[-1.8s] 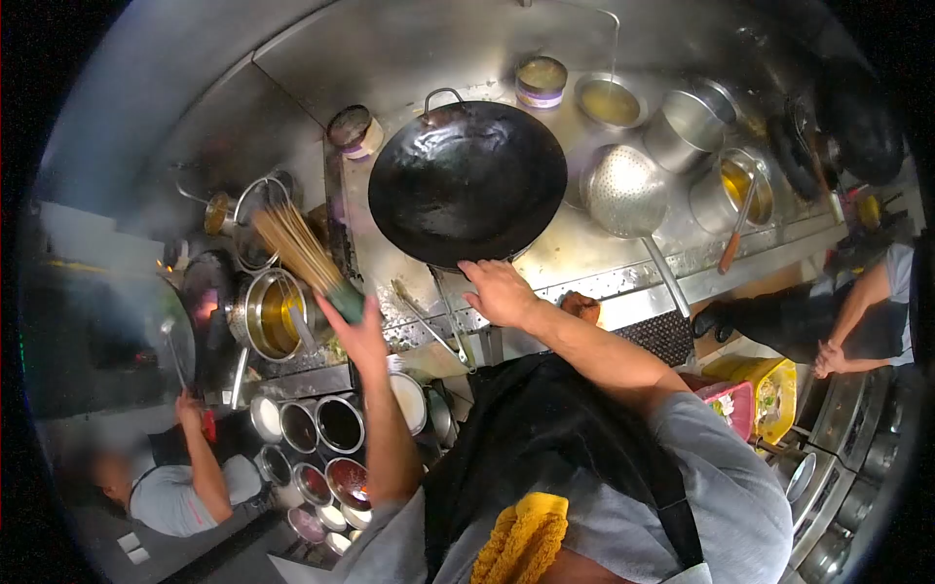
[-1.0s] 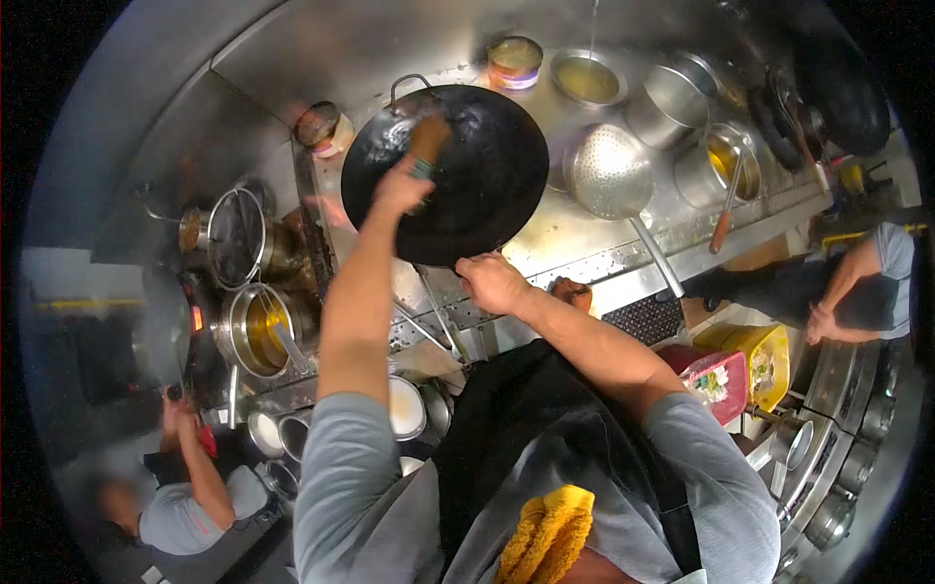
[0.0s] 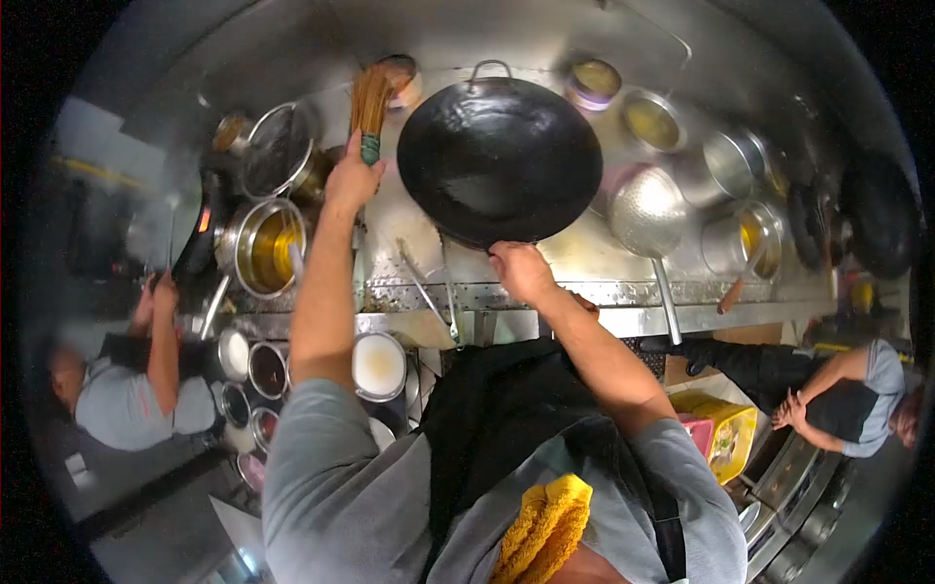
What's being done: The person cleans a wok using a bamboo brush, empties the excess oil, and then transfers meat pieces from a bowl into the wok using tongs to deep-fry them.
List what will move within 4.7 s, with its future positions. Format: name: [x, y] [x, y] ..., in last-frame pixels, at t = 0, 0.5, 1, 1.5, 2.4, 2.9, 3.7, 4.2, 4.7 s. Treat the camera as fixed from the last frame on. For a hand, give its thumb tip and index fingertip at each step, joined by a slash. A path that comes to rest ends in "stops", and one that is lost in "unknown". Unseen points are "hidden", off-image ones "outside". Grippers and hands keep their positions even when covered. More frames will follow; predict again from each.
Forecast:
bamboo wok brush: [370, 114] [394, 276] [397, 285] stops
dark gray cloth: hidden hidden hidden [478, 509] [506, 501] [572, 500] [581, 522] [558, 469] [471, 493]
left hand: [385, 168]/[361, 135] [421, 307]/[396, 292] [495, 437]/[490, 430] [488, 500]/[486, 507] [496, 505]/[485, 511] [587, 509]/[533, 504] [581, 525]/[567, 511] [526, 499]/[514, 482] [428, 513]/[419, 504]
right hand: [494, 257]/[496, 255] [519, 337]/[505, 315] [581, 380]/[574, 376] [609, 386]/[611, 382] [529, 497]/[492, 471] [585, 473]/[568, 485] [594, 479]/[590, 468] [565, 504]/[551, 494] [455, 404]/[433, 388]

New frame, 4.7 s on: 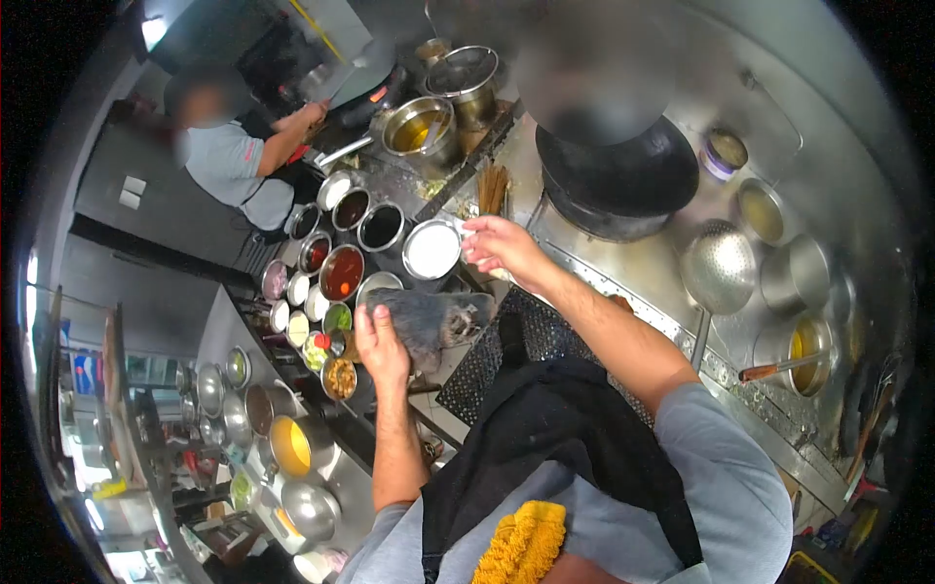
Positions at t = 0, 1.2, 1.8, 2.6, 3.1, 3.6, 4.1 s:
dark gray cloth: [425, 321] [427, 85] [428, 95] [457, 49] hidden hidden hidden
wire mesh strainer: [462, 69] [613, 58] [647, 99] [607, 118] [596, 123] [598, 142] [607, 150]
steel pot of dark oil: [469, 93] [461, 83] [465, 91] [493, 74] [521, 93] [522, 97] [532, 87]
left hand: [382, 300]/[382, 295] [429, 66]/[428, 78] [436, 88]/[432, 92] [462, 51]/[457, 48] [499, 53]/[495, 49] [509, 53]/[504, 48] [527, 42]/[521, 38]
right hand: [471, 235]/[465, 226] [595, 145]/[593, 148] [627, 198]/[621, 197] [586, 209]/[579, 205] [592, 211]/[583, 208] [596, 228]/[587, 230] [598, 233]/[589, 232]

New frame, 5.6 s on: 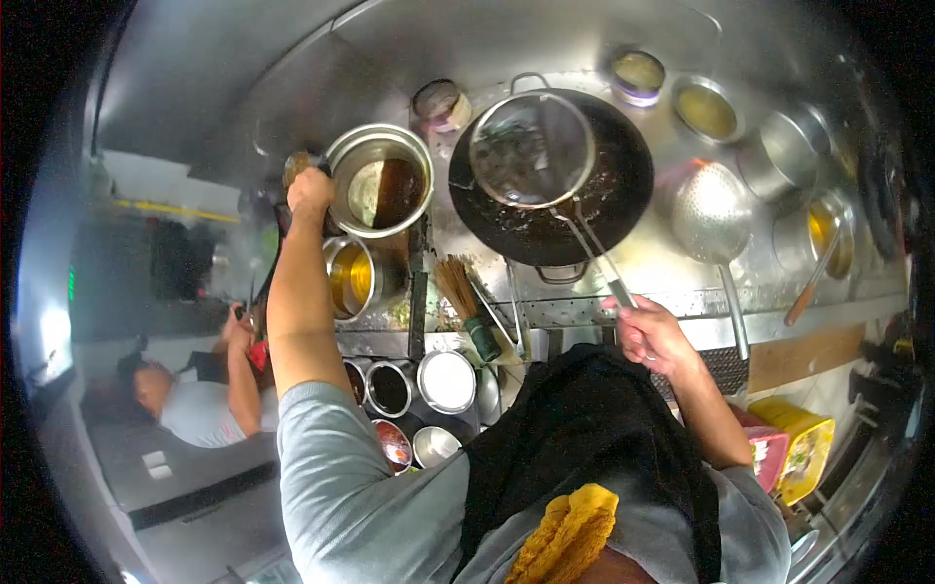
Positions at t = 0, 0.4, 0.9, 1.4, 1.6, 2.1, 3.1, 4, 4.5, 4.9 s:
dark gray cloth: [317, 168] [319, 234] [329, 229] [253, 270] [260, 382] [556, 487] hidden hidden hidden hidden
wire mesh strainer: [532, 150] [586, 154] [502, 131] [341, 188] stops
steel pot of dark oil: [377, 180] [344, 194] [356, 193] [363, 197] stops
steel meat bowl: hidden hidden hidden hidden hidden outside outside [674, 377] [674, 391] [658, 373]
metal tongs: [505, 311] [505, 311] [505, 311] hidden hidden hidden hidden [509, 311] [502, 309] [522, 336]
left hand: [323, 176]/[317, 178] [307, 211]/[301, 212] [322, 208]/[322, 217] [241, 274]/[241, 277] [253, 399]/[247, 391] [547, 493]/[545, 498] outside [524, 349]/[513, 338] [515, 353]/[491, 331] [517, 419]/[490, 393]
right hand: [621, 310]/[605, 305] [627, 317]/[616, 309] [549, 302]/[544, 292] [365, 276]/[359, 279] [360, 317]/[363, 318] [596, 420]/[591, 415] [604, 450]/[600, 443] [702, 382]/[698, 372] [697, 396]/[694, 388] [675, 343]/[676, 352]

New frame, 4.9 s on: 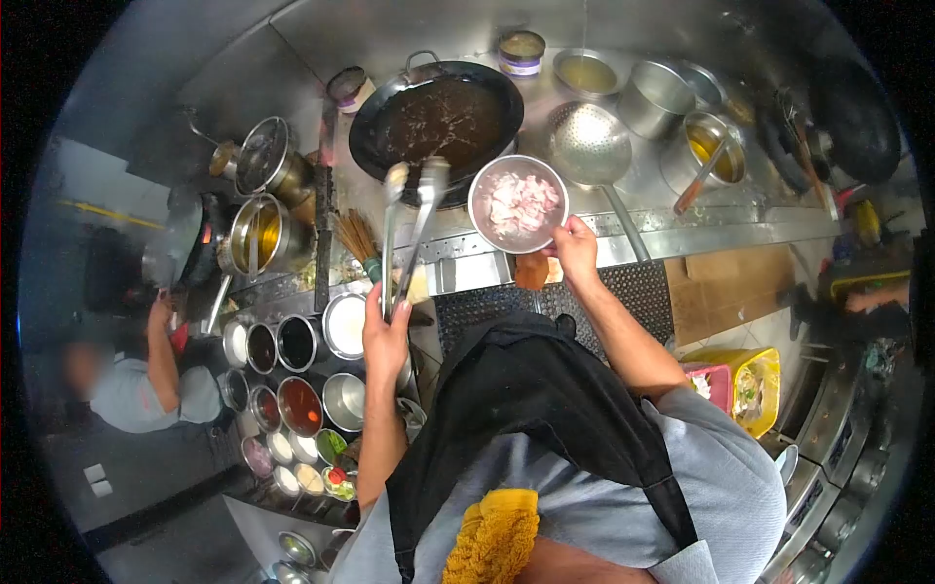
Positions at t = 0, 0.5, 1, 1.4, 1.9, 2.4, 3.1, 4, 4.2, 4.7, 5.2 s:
steel meat bowl: [519, 203] [586, 191] [582, 178] [556, 156] [566, 168] [595, 178] [584, 168] [594, 180] [597, 180] [585, 173] [581, 174]
metal tongs: [406, 238] [510, 210] [477, 182] [454, 159] [401, 142] [385, 144] [518, 179] [418, 153] [418, 158] [496, 161] [473, 133]
raw meat piece: hidden hidden hidden [535, 136] [465, 126] [427, 132] hidden hidden hidden hidden hidden
left hand: [402, 302]/[374, 278] [459, 238]/[458, 207] [430, 213]/[431, 180] [405, 192]/[404, 161] [364, 169]/[358, 148] [365, 172]/[354, 156] [467, 199]/[472, 173] [393, 174]/[387, 156] [390, 179]/[382, 162] [444, 180]/[448, 150] [434, 151]/[432, 126]
right hand: [553, 224]/[557, 231] [586, 211]/[589, 220] [575, 199]/[572, 203] [563, 189]/[561, 192] [577, 198]/[573, 199] [604, 210]/[601, 210] [589, 193]/[594, 202] [599, 207]/[596, 208] [602, 207]/[601, 210] [592, 199]/[595, 207] [590, 194]/[591, 202]

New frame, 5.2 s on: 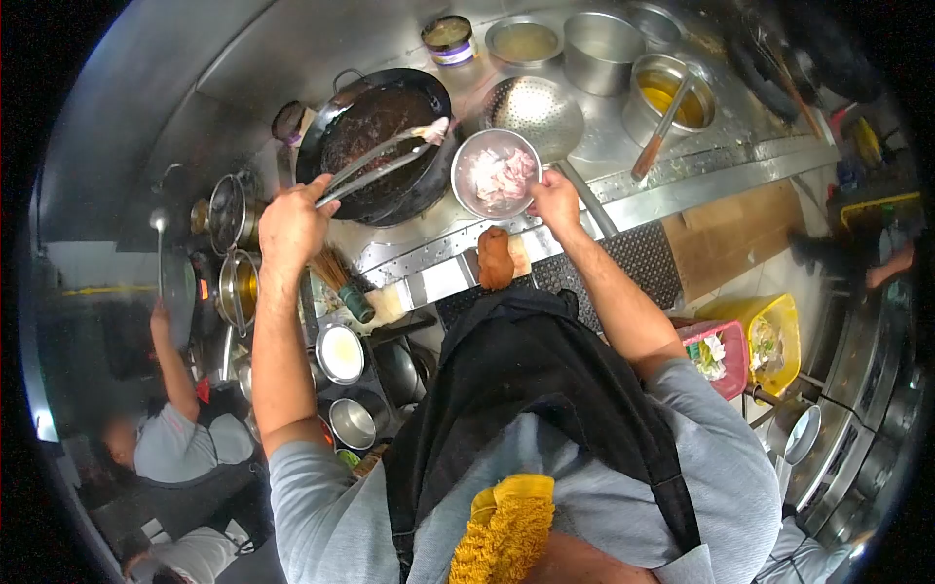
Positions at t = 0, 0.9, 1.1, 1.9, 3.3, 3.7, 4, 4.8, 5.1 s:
steel meat bowl: [495, 174] [497, 170] [486, 170] [508, 166] [479, 160] [501, 168] [516, 175] [492, 177] [496, 174]
metal tongs: [373, 165] [439, 194] [420, 195] [330, 155] [376, 166] [344, 145] [341, 141] [440, 177] [375, 151]
raw meat piece: hidden hidden hidden hidden [472, 117] [396, 114] [376, 118] hidden hidden
left hand: [336, 200]/[330, 174] [402, 218]/[402, 189] [381, 219]/[380, 192] [323, 182]/[309, 171] [331, 210]/[325, 183] [315, 176]/[308, 159] [335, 168]/[320, 158] [400, 204]/[400, 177] [341, 183]/[335, 159]
right hand: [532, 181]/[536, 188] [534, 181]/[539, 187] [524, 179]/[529, 186] [542, 179]/[542, 184] [517, 169]/[511, 169] [536, 178]/[531, 179] [549, 187]/[545, 188] [533, 185]/[537, 191] [532, 182]/[532, 188]

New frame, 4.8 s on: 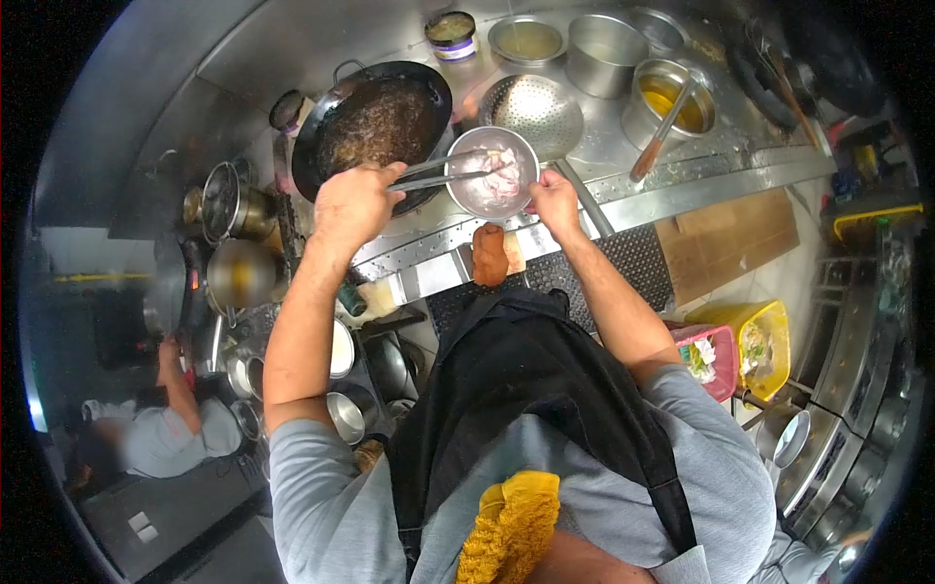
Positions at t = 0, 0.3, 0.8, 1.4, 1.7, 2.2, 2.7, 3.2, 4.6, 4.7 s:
steel meat bowl: [491, 172] [495, 169] [509, 167] [490, 172] [483, 164] [490, 160] [515, 165] [481, 157] [474, 155] [472, 154]
metal tongs: [441, 169] [376, 141] [383, 142] [431, 183] [392, 174] [318, 124] [309, 136] [434, 182] [408, 166] [407, 167]
raw meat piece: hidden hidden hidden hidden [477, 151] [387, 99] hidden hidden hidden hidden
left hand: [400, 195]/[401, 167] [340, 171]/[334, 147] [351, 184]/[342, 158] [380, 201]/[385, 177] [337, 207]/[338, 176] [281, 157]/[274, 137] [298, 169]/[286, 159] [396, 211]/[393, 185] [362, 199]/[360, 173] [362, 198]/[359, 171]
right hand: [531, 182]/[535, 188] [530, 179]/[531, 185] [547, 179]/[549, 187] [532, 174]/[540, 177] [524, 170]/[529, 174] [529, 168]/[527, 172] [552, 178]/[551, 182] [523, 167]/[528, 172] [510, 164]/[513, 169] [509, 163]/[511, 168]

